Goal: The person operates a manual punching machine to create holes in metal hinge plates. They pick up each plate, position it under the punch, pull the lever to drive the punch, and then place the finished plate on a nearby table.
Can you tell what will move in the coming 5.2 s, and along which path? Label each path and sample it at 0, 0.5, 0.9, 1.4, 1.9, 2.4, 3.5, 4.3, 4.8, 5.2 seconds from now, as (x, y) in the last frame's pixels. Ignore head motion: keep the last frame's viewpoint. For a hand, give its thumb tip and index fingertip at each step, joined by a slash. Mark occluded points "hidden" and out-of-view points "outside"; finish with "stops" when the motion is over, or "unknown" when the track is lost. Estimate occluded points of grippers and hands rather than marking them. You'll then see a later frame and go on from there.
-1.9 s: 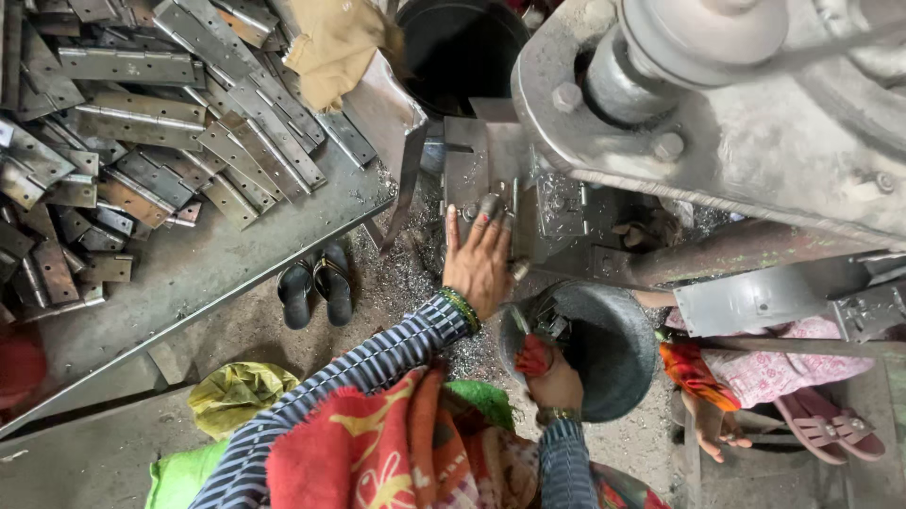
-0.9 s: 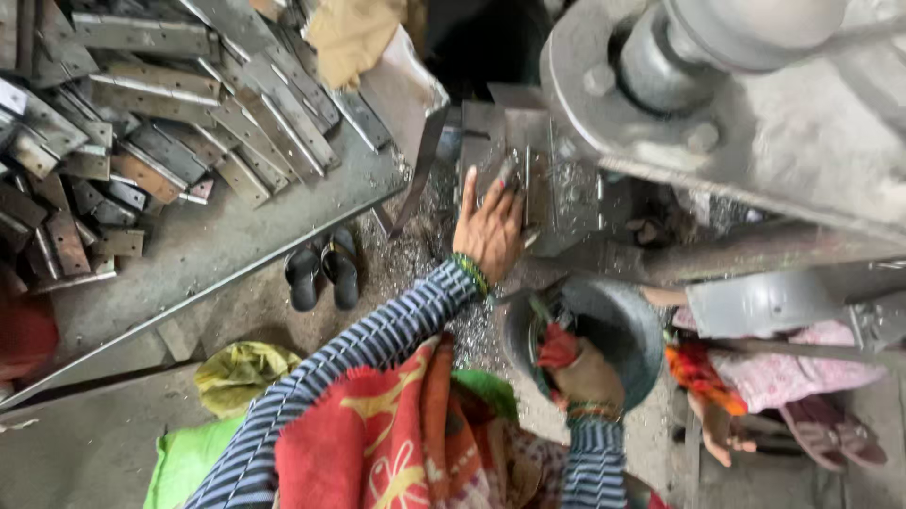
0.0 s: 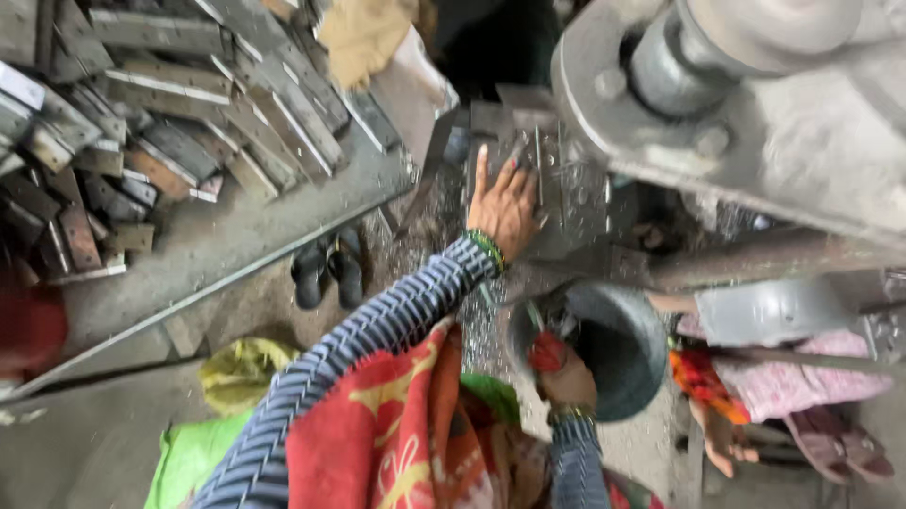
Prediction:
steel hinge: (537, 170) (535, 147) (532, 90) hidden hidden hidden hidden hidden hidden hidden
steel hinge: (299, 134) (299, 134) (299, 134) (299, 134) (298, 130) (402, 222) (531, 261) (532, 209) (532, 211) (529, 194)
left hand: (546, 218)/(530, 173) (520, 192)/(525, 167) (551, 208)/(546, 157) (354, 175)/(284, 137) (323, 168)/(274, 123) (410, 241)/(402, 203) (518, 305)/(544, 267) (541, 257)/(527, 203) (534, 264)/(522, 214) (535, 247)/(524, 198)
right hand: (540, 350)/(555, 340) (535, 352)/(548, 348) (553, 362)/(572, 354) (553, 355)/(570, 347) (551, 359)/(568, 352) (550, 365)/(563, 350) (541, 360)/(559, 347) (533, 361)/(551, 350) (533, 348)/(552, 339) (549, 364)/(564, 354)

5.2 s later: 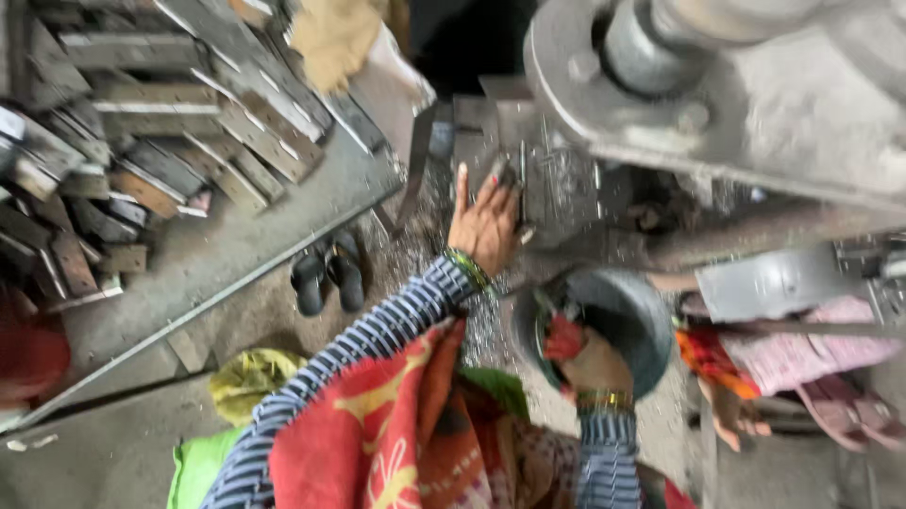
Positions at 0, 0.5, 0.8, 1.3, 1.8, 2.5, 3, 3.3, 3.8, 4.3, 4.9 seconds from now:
steel hinge: (520, 184) (523, 169) (522, 162) (511, 127) hidden hidden hidden hidden hidden hidden hidden
steel hinge: hidden hidden hidden hidden (543, 234) (534, 209) (534, 209) (508, 175) (522, 206) stops
left hand: (532, 236)/(517, 188) (523, 215)/(514, 174) (532, 203)/(518, 158) (528, 186)/(515, 135) (525, 293)/(526, 235) (545, 281)/(539, 224) (544, 242)/(510, 211) (518, 229)/(501, 203) (530, 266)/(517, 206) (537, 256)/(518, 198) (528, 249)/(518, 200)
right hand: (555, 352)/(570, 341) (572, 356)/(573, 344) (537, 343)/(548, 330) (536, 348)/(548, 332) (552, 345)/(574, 339) (554, 348)/(571, 340) (555, 347)/(572, 338) (544, 353)/(568, 341) (548, 342)/(566, 327) (543, 342)/(553, 325) (544, 343)/(548, 325)

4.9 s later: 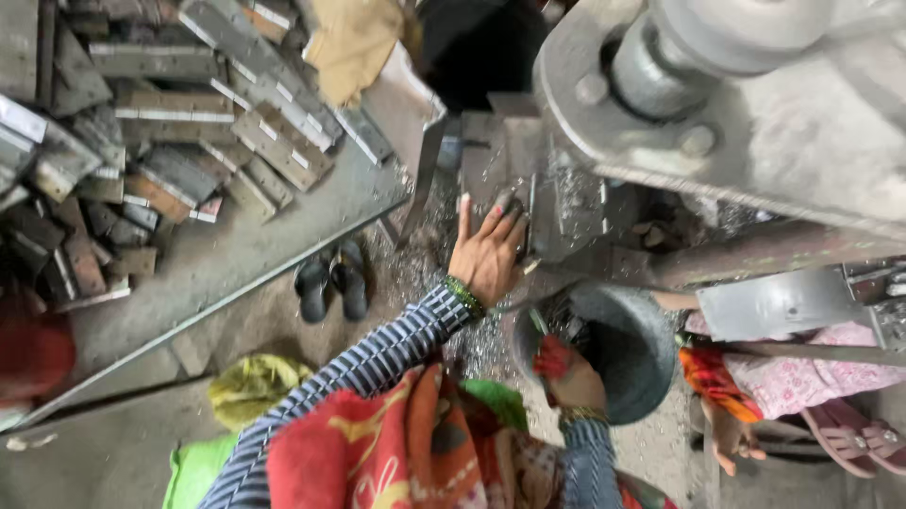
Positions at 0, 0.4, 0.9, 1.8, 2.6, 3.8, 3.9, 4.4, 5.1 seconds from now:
lever handle wrapped in red cloth: (551, 358) (550, 357) (550, 357) (560, 356) (568, 350) (564, 355) (564, 355) (555, 354) (552, 354)
steel hinge: (528, 215) (527, 191) (532, 175) (529, 151) hidden hidden hidden hidden hidden
brownish steel hinge: (283, 146) (283, 146) (283, 146) (283, 146) (283, 146) (344, 182) (345, 187) (495, 227) (520, 257)
left hand: (532, 262)/(522, 213) (533, 242)/(515, 202) (545, 222)/(528, 178) (518, 223)/(528, 197) (324, 159)/(254, 91) (344, 158)/(322, 136) (352, 171)/(344, 150) (501, 248)/(516, 226) (512, 288)/(545, 261)
right hand: (545, 357)/(550, 338) (536, 359)/(554, 351) (541, 358)/(561, 341) (553, 358)/(568, 350) (561, 360)/(578, 349) (556, 364)/(575, 351) (555, 362)/(574, 351) (556, 367)/(567, 347) (551, 364)/(564, 348)

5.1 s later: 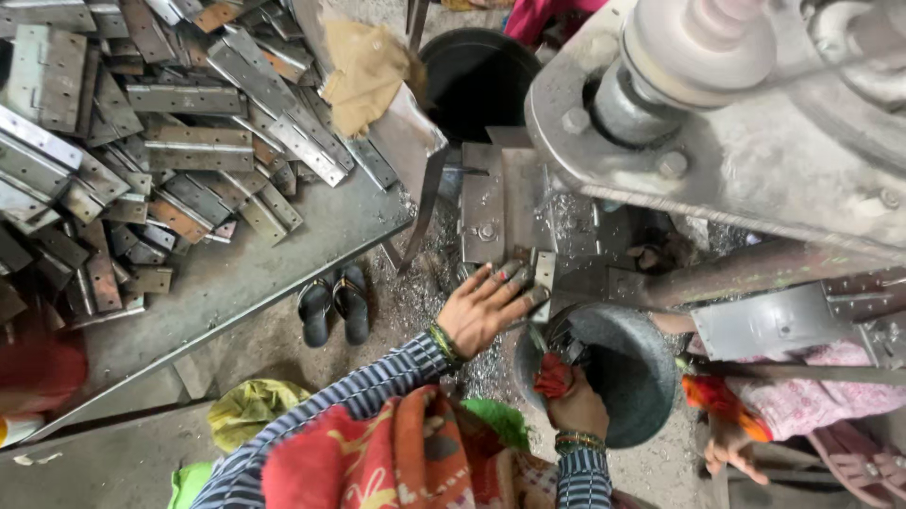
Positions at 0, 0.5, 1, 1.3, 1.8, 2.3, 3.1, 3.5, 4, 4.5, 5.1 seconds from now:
brownish steel hinge: (518, 276) (496, 243) (529, 242) (529, 238) (530, 240) (529, 236) (529, 239) (526, 232) (523, 217) (524, 199) (525, 197)
left hand: (511, 307)/(543, 281) (500, 314)/(505, 265) (542, 296)/(526, 244) (543, 289)/(528, 242) (535, 292)/(515, 254) (540, 284)/(522, 238) (537, 284)/(521, 241) (530, 278)/(518, 231) (536, 258)/(520, 213) (537, 242)/(520, 199) (533, 243)/(521, 197)
right hand: (552, 386)/(565, 370) (550, 383)/(565, 369) (560, 385)/(572, 375) (541, 379)/(560, 367) (557, 389)/(581, 380) (553, 375)/(568, 368) (553, 380)/(572, 370) (549, 379)/(565, 363) (547, 363)/(563, 356) (546, 377)/(558, 367) (540, 381)/(553, 364)

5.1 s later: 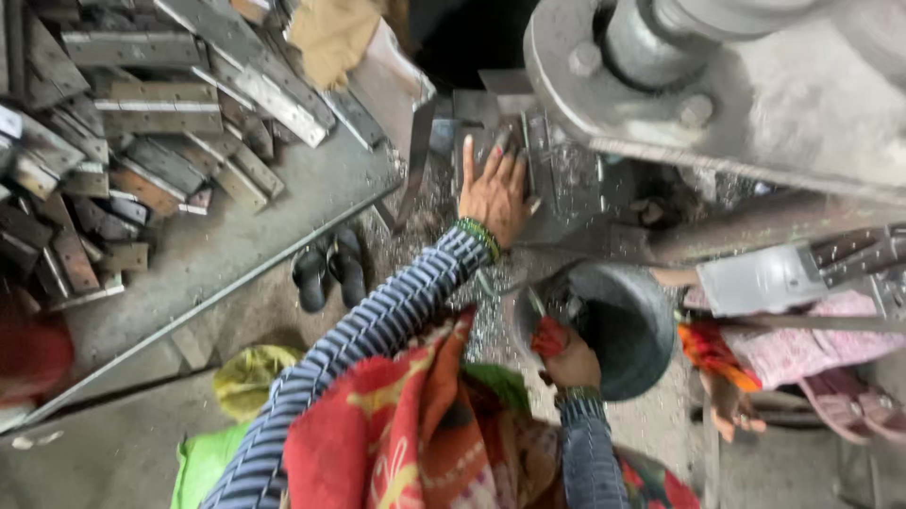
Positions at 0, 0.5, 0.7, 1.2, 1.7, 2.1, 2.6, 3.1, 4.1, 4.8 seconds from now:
brownish steel hinge: (524, 153) (519, 130) (523, 132) hidden hidden hidden hidden hidden hidden hidden
steel hinge: hidden hidden hidden (544, 259) (530, 217) (524, 208) (525, 192) (527, 197) (523, 177) (523, 177)
left hand: (533, 202)/(520, 153) (536, 184)/(519, 128) (531, 182)/(518, 121) (526, 263)/(549, 249) (556, 283)/(550, 233) (529, 259)/(530, 199) (543, 237)/(521, 186) (538, 241)/(516, 188) (521, 226)/(514, 184) (512, 232)/(514, 186)
right hand: (540, 341)/(553, 324) (530, 344)/(535, 334) (551, 338)/(567, 330) (553, 336)/(580, 332) (555, 345)/(576, 328) (555, 346)/(571, 326) (540, 341)/(557, 325) (543, 342)/(563, 324) (565, 346)/(576, 332) (561, 351)/(565, 336)

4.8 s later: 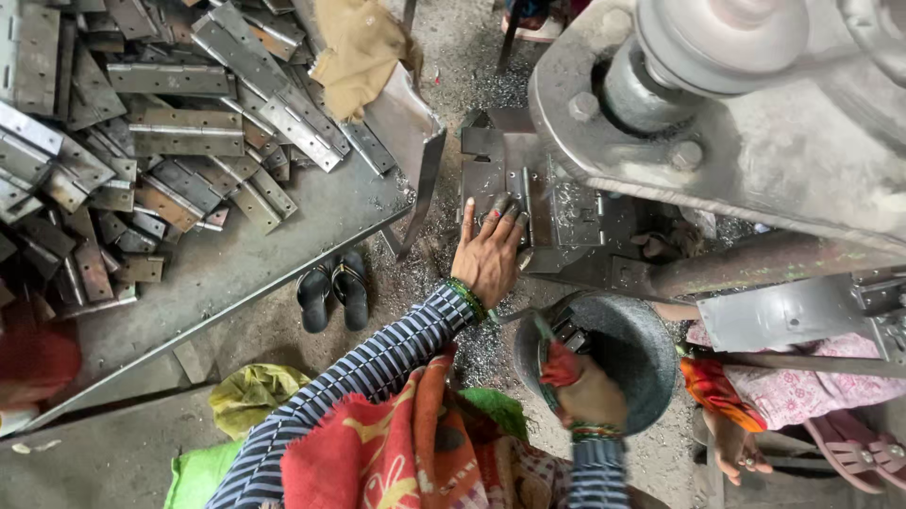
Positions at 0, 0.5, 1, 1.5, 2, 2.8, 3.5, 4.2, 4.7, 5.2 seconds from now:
steel hinge: (527, 206) (528, 207) (529, 209) (528, 204) (529, 185) (529, 186) (531, 184) (530, 173) (524, 162) (523, 162)
left hand: (514, 259)/(517, 215) (536, 251)/(519, 213) (517, 256)/(516, 217) (526, 251)/(517, 215) (522, 230)/(524, 198) (511, 234)/(523, 199) (517, 232)/(524, 205) (507, 221)/(522, 191) (512, 204)/(519, 184) (512, 227)/(518, 208)
right hand: (560, 380)/(564, 365) (565, 379)/(586, 363) (549, 369)/(569, 358) (541, 371)/(561, 362) (541, 367)/(560, 359) (560, 371)/(572, 357) (563, 371)/(580, 363) (566, 377)/(586, 363) (554, 372)/(572, 360) (547, 370)/(567, 364)

